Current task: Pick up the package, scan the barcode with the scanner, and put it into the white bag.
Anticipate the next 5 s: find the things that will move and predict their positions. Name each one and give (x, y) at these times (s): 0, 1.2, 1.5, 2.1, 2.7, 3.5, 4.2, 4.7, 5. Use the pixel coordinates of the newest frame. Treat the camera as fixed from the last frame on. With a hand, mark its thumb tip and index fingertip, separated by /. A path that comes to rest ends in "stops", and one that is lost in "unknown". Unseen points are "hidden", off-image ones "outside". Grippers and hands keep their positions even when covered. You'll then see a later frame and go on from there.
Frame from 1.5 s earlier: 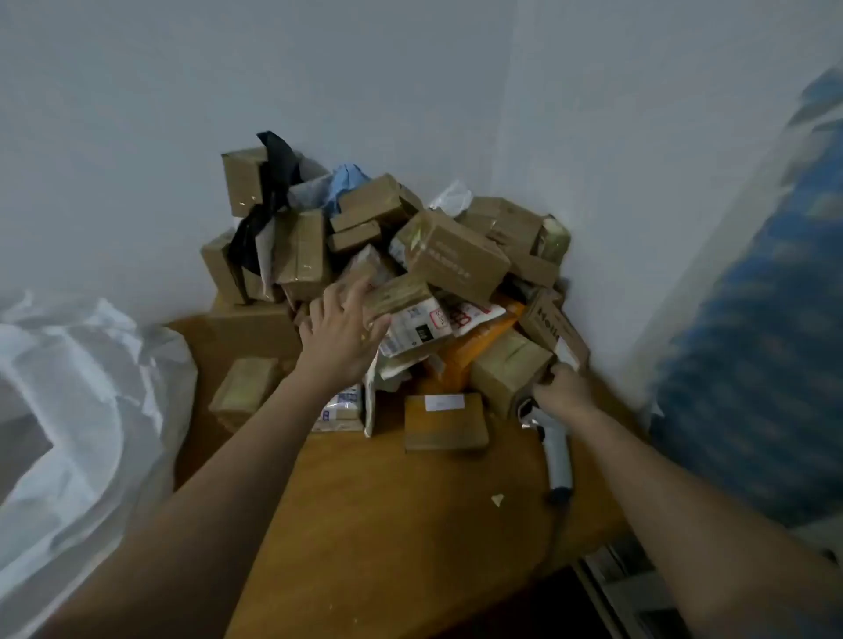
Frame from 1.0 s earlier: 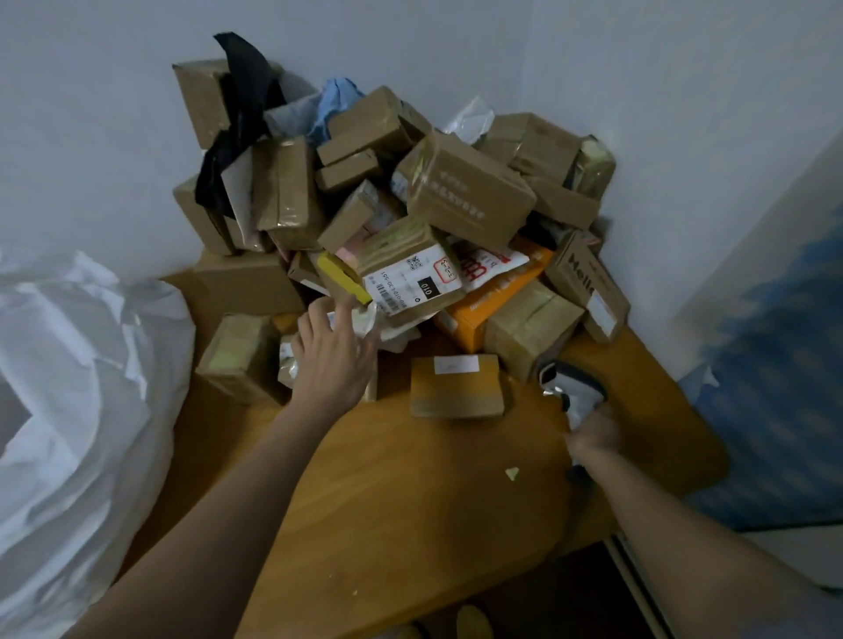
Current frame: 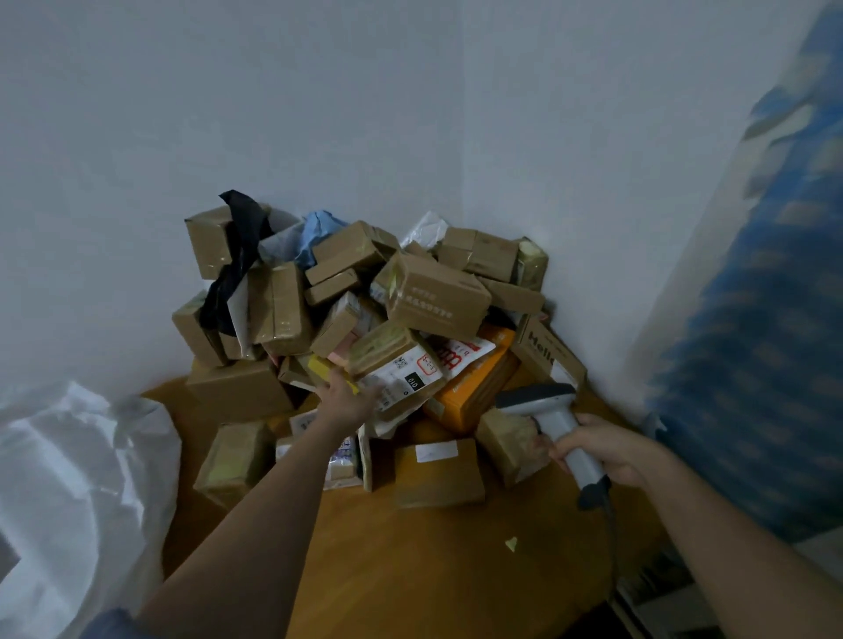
gray handheld barcode scanner: (558, 428) (397, 362) (370, 369) (308, 542) (283, 581) (180, 634) outside outside (165, 627)
flat cardboard box with 010 label: (395, 369) (345, 384) (312, 406) (243, 611) (247, 633) (248, 624) stops
left hand: (382, 378)/(341, 369) (330, 382)/(322, 349) (290, 412)/(282, 374) (216, 607)/(202, 569) outside outside outside outside outside
right hand: (552, 462)/(538, 433) (383, 387)/(398, 355) (352, 396)/(370, 358) (296, 584)/(297, 546) (274, 603)/(275, 576) (167, 610)/(191, 606) (134, 629)/(171, 622) (139, 629)/(173, 619) (153, 613)/(178, 612)

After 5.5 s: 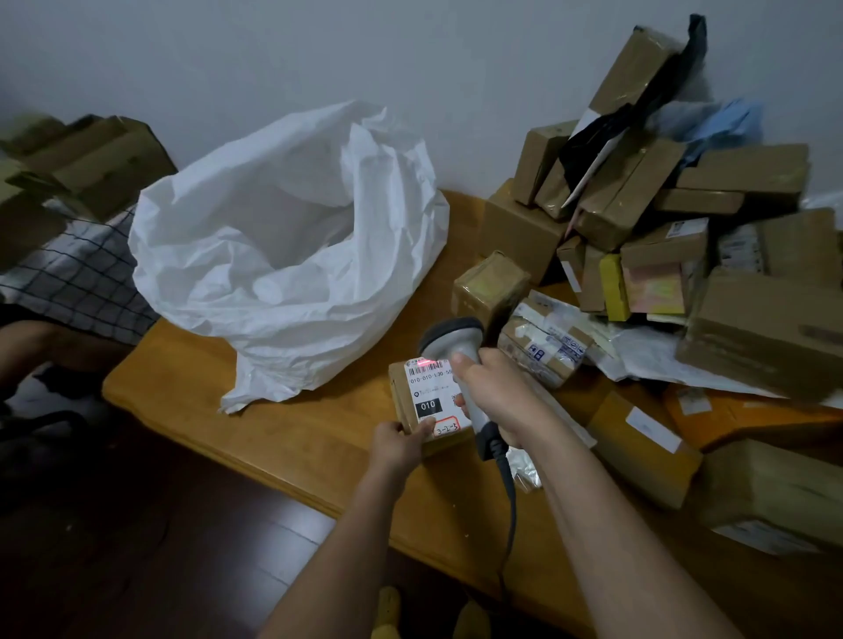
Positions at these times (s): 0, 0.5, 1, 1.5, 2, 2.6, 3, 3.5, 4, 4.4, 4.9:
gray handheld barcode scanner: (464, 366) (493, 385) (459, 209) (459, 201) (594, 228) (657, 279) (603, 251) (579, 217) (554, 220) (603, 230) (579, 213)
flat cardboard box with 010 label: (429, 401) (442, 406) (372, 219) (314, 230) (310, 222) stops
taped cardboard box with 010 label: (490, 291) (490, 291) (490, 291) (490, 291) (490, 291) (500, 277) (512, 223) (497, 223) (504, 282) (468, 274) (460, 260)
left hand: (430, 420)/(423, 426) (435, 430)/(417, 421) (339, 233)/(332, 230) (298, 218)/(298, 212) (444, 217)/(436, 203) (504, 309)/(472, 262) (483, 277)/(493, 213) (473, 277)/(476, 216) (482, 286)/(508, 206) (467, 279)/(437, 271) (452, 258)/(450, 271)
right hand: (459, 349)/(453, 364) (479, 409)/(487, 384) (429, 233)/(445, 207) (431, 215)/(449, 191) (564, 239)/(585, 225) (626, 281)/(642, 269) (583, 213)/(612, 237) (513, 238)/(599, 209) (528, 286)/(596, 190) (578, 214)/(580, 233) (584, 185)/(555, 217)

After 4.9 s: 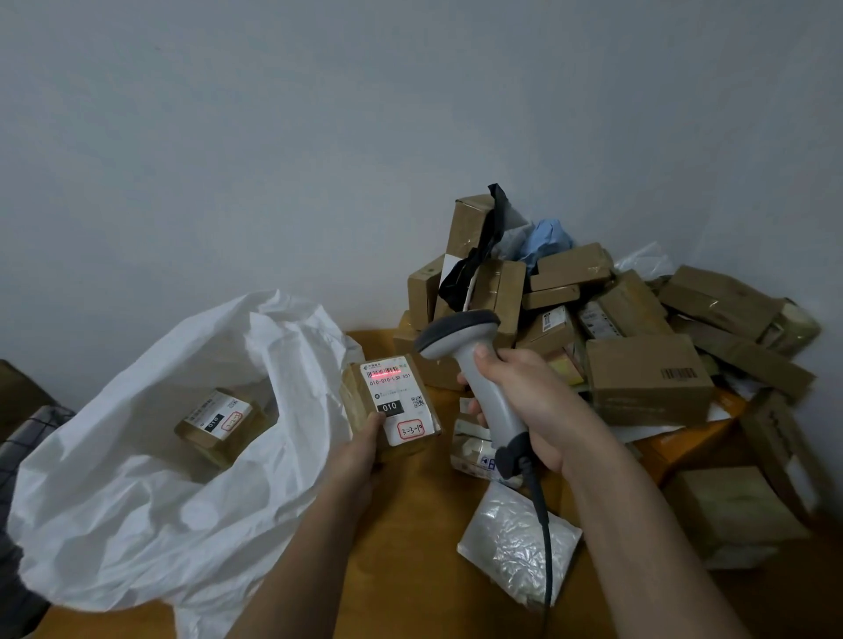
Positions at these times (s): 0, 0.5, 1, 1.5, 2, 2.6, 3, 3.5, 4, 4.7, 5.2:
gray handheld barcode scanner: (477, 366) (462, 362) (413, 389) (510, 425) (600, 466) (627, 463) (580, 430) (538, 403) (544, 393) (525, 390) (524, 390)
taped cardboard box with 010 label: (391, 404) (397, 387) (226, 429) (222, 448) stops
small white padded envelope: (518, 544) (518, 544) (518, 544) (518, 544) (520, 545) (501, 519) (484, 474) (472, 450) (455, 439) (417, 425) (418, 420)
left hand: (385, 412)/(386, 421) (387, 399)/(388, 412) (234, 439)/(218, 469) (376, 425)/(368, 401) (549, 601)/(493, 513) (513, 556)/(499, 528) (448, 465)/(468, 462) (422, 441)/(411, 411) (428, 431)/(429, 437) (414, 462)/(393, 425) (415, 456)/(392, 419)
right hand: (472, 347)/(460, 373) (460, 337)/(447, 364) (408, 368)/(404, 385) (506, 404)/(499, 420) (594, 445)/(586, 461) (619, 440)/(611, 454) (555, 428)/(557, 433) (520, 440)/(538, 407) (523, 409)/(534, 404) (519, 366)/(505, 385) (521, 362)/(504, 388)

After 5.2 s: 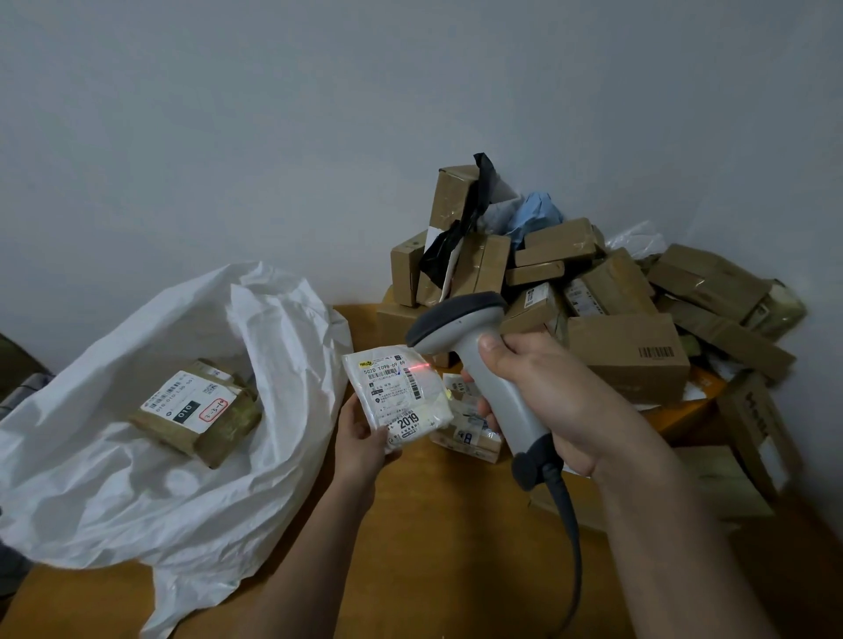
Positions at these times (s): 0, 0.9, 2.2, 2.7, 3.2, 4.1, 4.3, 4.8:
gray handheld barcode scanner: (482, 362) (359, 365) (525, 359) (565, 348) (548, 347) (520, 357) (522, 357) (487, 328)
small white padded envelope: (398, 394) (347, 386) (173, 375) stops
small box with blue handwriting: (469, 430) hidden (467, 424) (475, 431) (462, 373) (448, 379) (452, 351) (403, 360)
left hand: (386, 428)/(365, 391) (323, 425)/(297, 389) (446, 428)/(432, 387) (455, 429)/(465, 383) (448, 381)/(449, 386) (417, 338)/(393, 320) (447, 366)/(435, 375) (403, 381)/(398, 375)
right hand: (479, 333)/(463, 360) (352, 339)/(344, 367) (526, 339)/(516, 356) (566, 332)/(561, 342) (521, 343)/(525, 350) (477, 362)/(495, 361) (482, 346)/(506, 358) (487, 312)/(475, 326)

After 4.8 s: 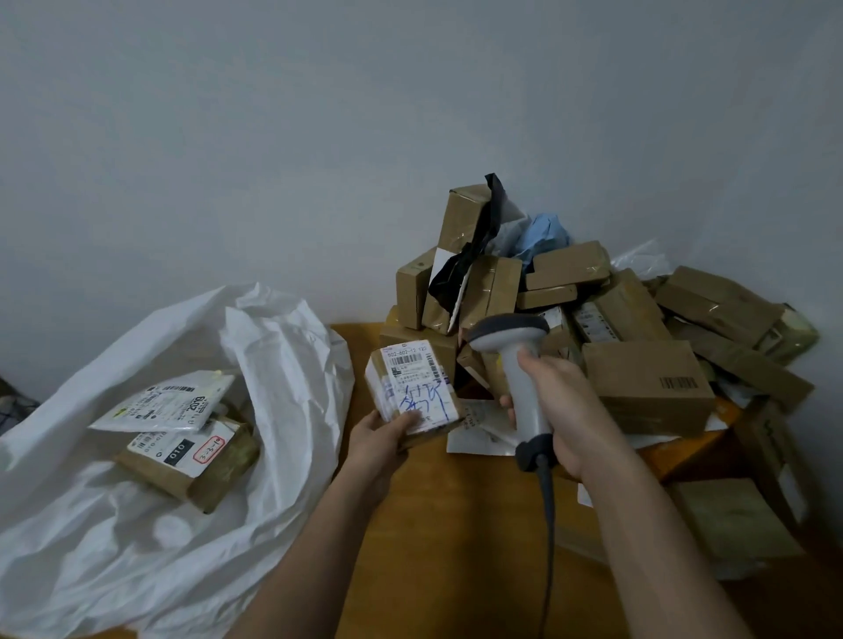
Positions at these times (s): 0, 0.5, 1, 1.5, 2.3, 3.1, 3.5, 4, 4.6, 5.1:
gray handheld barcode scanner: (516, 366) (526, 357) (493, 357) (427, 377) (420, 412) (595, 386) (769, 388) outside (799, 389) (712, 366)
small box with blue handwriting: (412, 389) (405, 390) (408, 387) (188, 371) (213, 373) (262, 380) stops
larger cardboard box with printed barcode: (647, 386) (647, 386) (647, 386) (647, 386) (647, 386) (647, 386) (647, 386) (648, 387) (650, 323) (617, 334)
left hand: (418, 416)/(410, 408) (412, 415)/(402, 409) (413, 411)/(402, 404) (235, 380)/(161, 400) (231, 382)/(184, 397) (408, 415)/(393, 394) (615, 418)/(587, 355) (643, 416)/(650, 338) (652, 317)/(631, 328) (587, 323)/(571, 331)
right hand: (517, 349)/(503, 364) (526, 328)/(503, 365) (490, 333)/(474, 370) (421, 352)/(411, 375) (415, 389)/(407, 412) (594, 362)/(576, 385) (769, 365)/(749, 380) outside/(833, 393) (766, 374)/(768, 379) (671, 362)/(689, 355)

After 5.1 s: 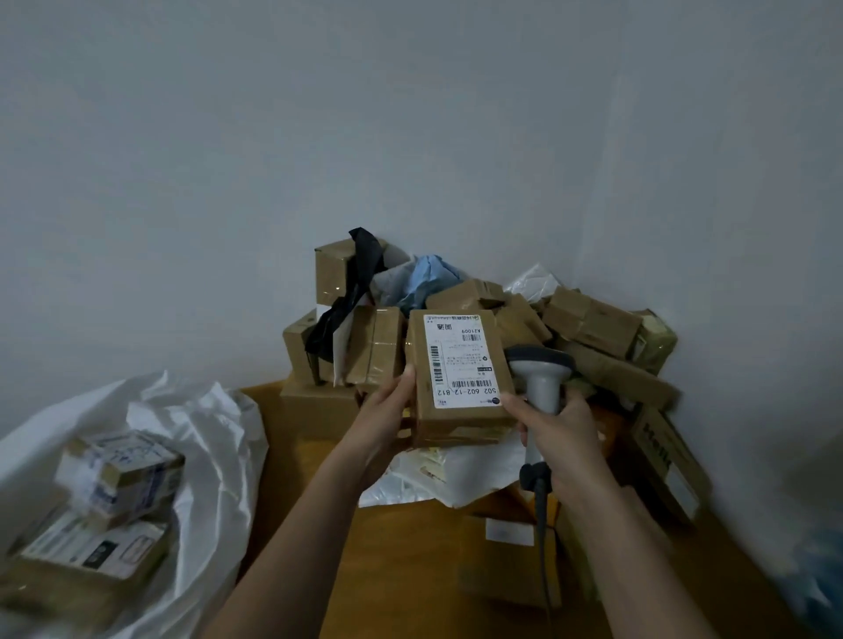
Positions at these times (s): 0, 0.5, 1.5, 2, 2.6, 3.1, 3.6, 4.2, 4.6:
gray handheld barcode scanner: (541, 393) (508, 405) (490, 403) (482, 412) (462, 400) (341, 413) (250, 474) (198, 502) (206, 492)
larger cardboard box with printed barcode: (460, 374) (409, 373) (437, 480) (367, 437) (365, 441) (311, 455) (40, 548) (46, 553) outside
left hand: (423, 370)/(426, 374) (407, 405)/(383, 386) (409, 499)/(402, 428) (372, 446)/(344, 470) (367, 456)/(339, 475) (313, 470)/(298, 486) (97, 537)/(35, 601) outside/(9, 568) outside
right hand: (500, 396)/(529, 384) (469, 385)/(514, 379) (464, 429)/(484, 394) (476, 393)/(465, 418) (451, 380)/(441, 410) (328, 397)/(330, 424) (229, 457)/(236, 481) (184, 484)/(187, 508) (193, 477)/(195, 499)

